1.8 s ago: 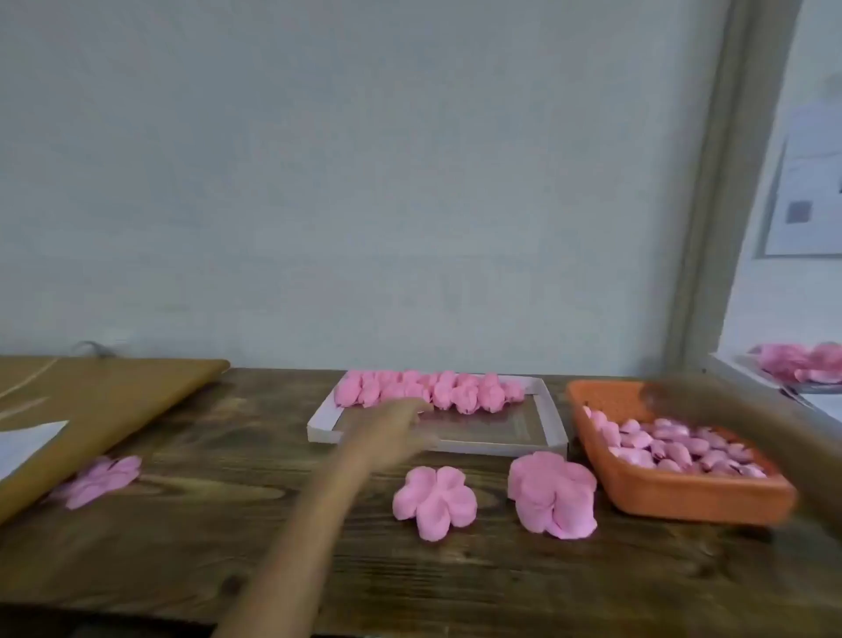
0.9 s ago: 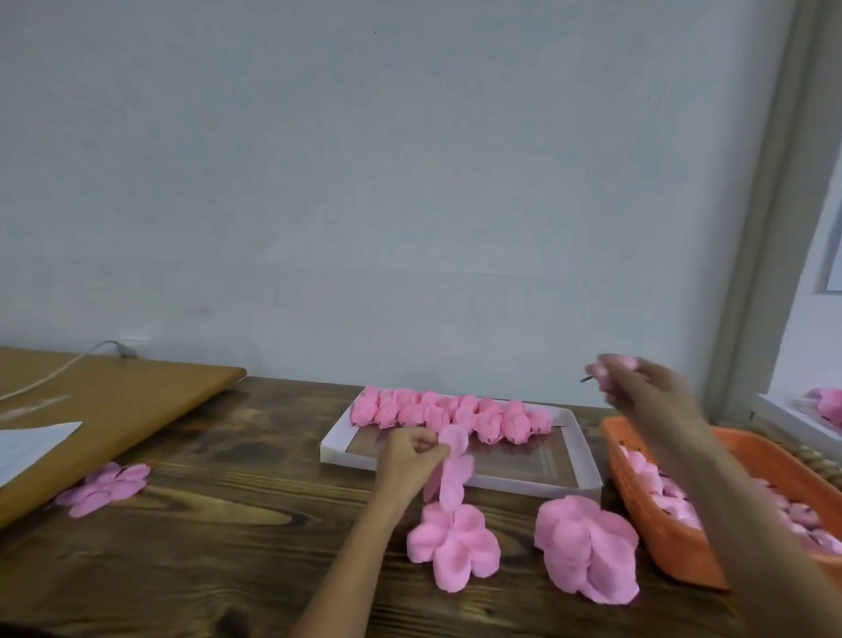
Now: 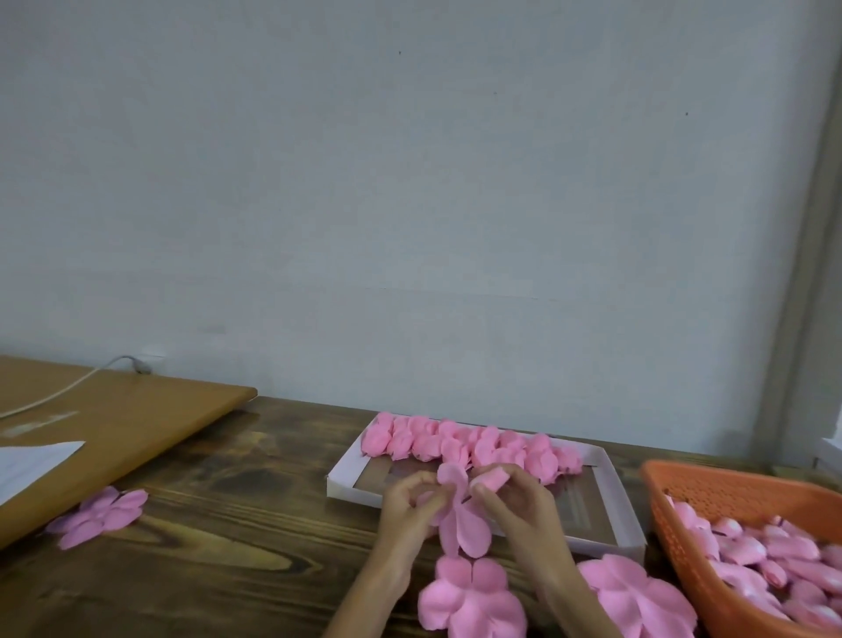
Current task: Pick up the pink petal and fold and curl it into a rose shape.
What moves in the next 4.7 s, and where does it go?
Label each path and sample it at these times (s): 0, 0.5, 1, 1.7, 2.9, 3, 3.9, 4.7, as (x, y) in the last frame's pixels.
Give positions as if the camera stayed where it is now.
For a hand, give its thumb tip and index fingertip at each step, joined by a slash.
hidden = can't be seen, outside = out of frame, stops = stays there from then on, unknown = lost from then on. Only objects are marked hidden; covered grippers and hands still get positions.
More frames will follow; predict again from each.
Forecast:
pink rosebud core: (489, 481) (482, 490) (479, 490) (476, 495) (473, 481) (473, 483) (477, 487) (467, 491)
left hand: (453, 486)/(455, 487) (458, 490)/(457, 496) (458, 491)/(458, 497) (457, 493)/(457, 500) (472, 487)/(481, 479) (477, 491)/(483, 478) (474, 509)/(454, 459) (455, 483)/(456, 483)
right hand: (476, 487)/(479, 489) (468, 496)/(472, 496) (465, 501)/(471, 489) (459, 507)/(466, 493) (470, 491)/(466, 478) (471, 490)/(466, 473) (472, 495)/(467, 483) (459, 500)/(459, 486)

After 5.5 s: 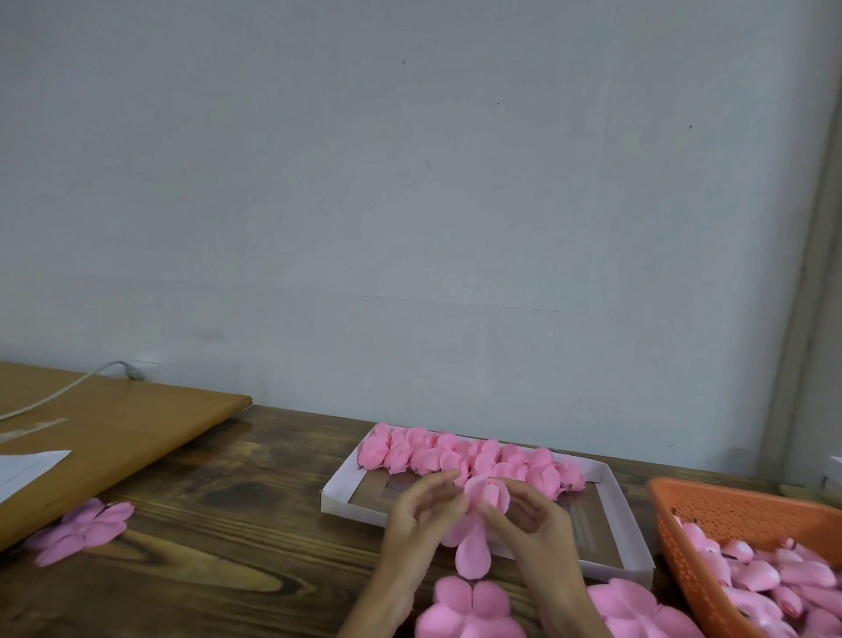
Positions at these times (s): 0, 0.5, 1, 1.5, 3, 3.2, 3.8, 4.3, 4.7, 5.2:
pink five-lobed petal: (475, 522) (459, 525) (458, 530) (473, 534) (450, 536) (437, 531) (432, 525) (442, 508) (446, 514) (457, 516)
pink rosebud core: (491, 496) (481, 506) (472, 512) (483, 506) (444, 502) (430, 506) (423, 502) (436, 497) (442, 501) hidden
left hand: (467, 500)/(463, 478) (459, 506)/(451, 493) (454, 500)/(455, 497) (475, 505)/(467, 491) (436, 473)/(470, 493) (417, 473)/(444, 502) (403, 469)/(436, 503) (420, 462)/(455, 495) (438, 469)/(465, 505) (477, 482)/(478, 506)
right hand: (476, 511)/(481, 490) (467, 520)/(467, 503) (455, 521)/(459, 504) (465, 516)/(475, 506) (440, 517)/(450, 515) (441, 517)/(439, 506) (429, 553)/(424, 552) (435, 528)/(436, 517) (438, 525)/(440, 512) (451, 527)/(466, 500)

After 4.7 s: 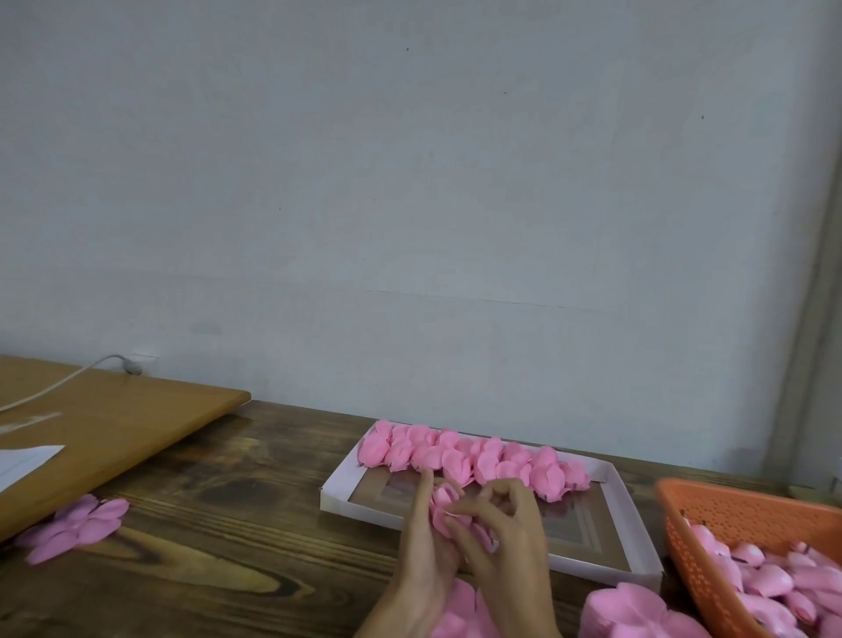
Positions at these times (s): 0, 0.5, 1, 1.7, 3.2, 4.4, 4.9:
left hand: (441, 468)/(468, 506) (481, 482)/(482, 507) (456, 477)/(464, 511) (426, 464)/(449, 503) (459, 469)/(482, 491) (461, 516)/(474, 524) (486, 506)/(468, 505)
right hand: (440, 526)/(443, 512) (454, 529)/(470, 501) (438, 533)/(475, 512) (438, 535)/(469, 527) (447, 522)/(447, 513) (460, 498)/(432, 508) (474, 504)/(458, 491)

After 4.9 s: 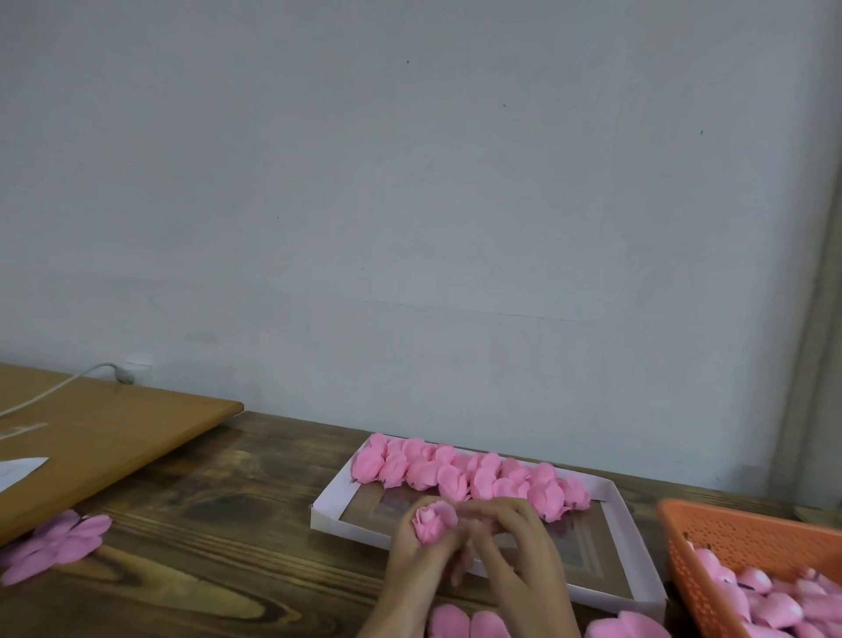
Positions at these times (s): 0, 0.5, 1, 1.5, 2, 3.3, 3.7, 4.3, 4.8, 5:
pink five-lobed petal: (434, 522) (437, 536) (434, 539) (421, 528) (420, 535) (420, 538) (422, 538) (426, 537) stops
left hand: (482, 528)/(463, 526) (450, 546)/(458, 524) (474, 539)/(478, 556) (474, 527)/(454, 542) (450, 499)/(446, 519) (461, 497)/(461, 546) (461, 503)/(439, 557) (468, 502)/(455, 550) (465, 498)/(442, 551) (467, 497)/(468, 541)
right hand: (469, 526)/(452, 513) (449, 555)/(439, 537) (444, 569)/(436, 548) (455, 537)/(454, 508) (419, 572)/(434, 538) (430, 548)/(415, 543) (435, 546)/(420, 565) (441, 548)/(428, 565) (438, 546)/(420, 557) (430, 556)/(435, 533)

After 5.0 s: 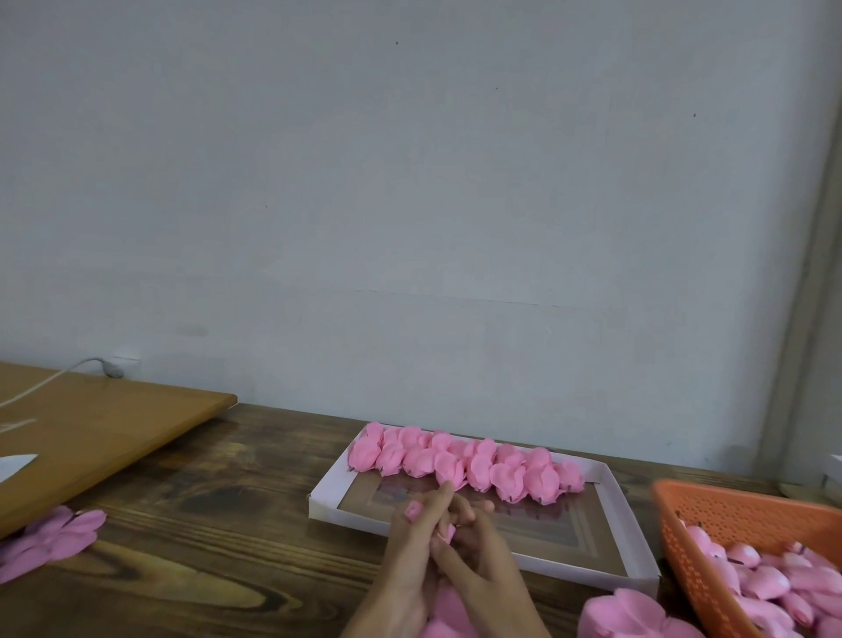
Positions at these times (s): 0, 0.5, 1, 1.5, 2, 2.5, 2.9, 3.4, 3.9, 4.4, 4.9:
pink five-lobed petal: (428, 521) (421, 518) (402, 515) (401, 515) (413, 514) (434, 523) (425, 519) (422, 518) stops
pink five-lobed petal: (450, 618) (450, 618) (462, 625) (465, 600) (471, 562) (475, 561) (457, 574) (455, 572) (463, 558) (460, 547) (457, 545)
left hand: (465, 483)/(466, 526) (455, 478)/(441, 529) (428, 476)/(420, 522) (426, 475)/(416, 520) (423, 468)/(434, 506) (460, 485)/(457, 531) (460, 482)/(441, 531) (437, 475)/(437, 524) (429, 470)/(445, 496) (415, 461)/(442, 498) (426, 471)/(433, 516)
right hand: (429, 541)/(434, 519) (432, 539)/(440, 523) (460, 600)/(454, 584) (453, 575)/(469, 590) (466, 527)/(483, 542) (465, 524)/(481, 539) (449, 530)/(451, 540) (455, 546)/(465, 548) (462, 532)/(467, 544) (460, 537)/(464, 556) (457, 537)/(456, 547)

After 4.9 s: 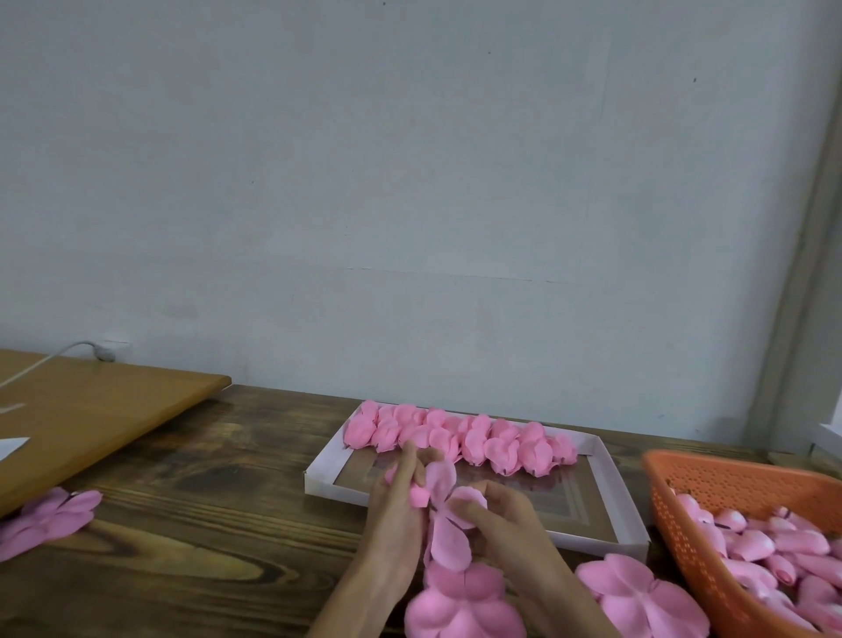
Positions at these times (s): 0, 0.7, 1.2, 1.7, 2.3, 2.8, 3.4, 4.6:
pink five-lobed petal: (409, 489) (423, 488) (432, 494) (430, 488) (461, 475) (479, 469) (485, 463) (468, 485)
pink five-lobed petal: (449, 514) (451, 529) (460, 534) (457, 533) (470, 520) (478, 511) (473, 506) (462, 522)
left hand: (419, 445)/(427, 488) (438, 444)/(453, 483) (448, 448)/(457, 437) (452, 454)/(459, 461) (459, 473)/(460, 464) (465, 484)/(460, 456) (462, 507)/(457, 492) (457, 460)/(459, 465)
right hand: (451, 508)/(450, 517) (442, 503)/(433, 498) (453, 488)/(431, 479) (435, 504)/(421, 474) (455, 490)/(461, 467) (471, 486)/(483, 464) (479, 480)/(486, 466) (458, 499)/(470, 485)

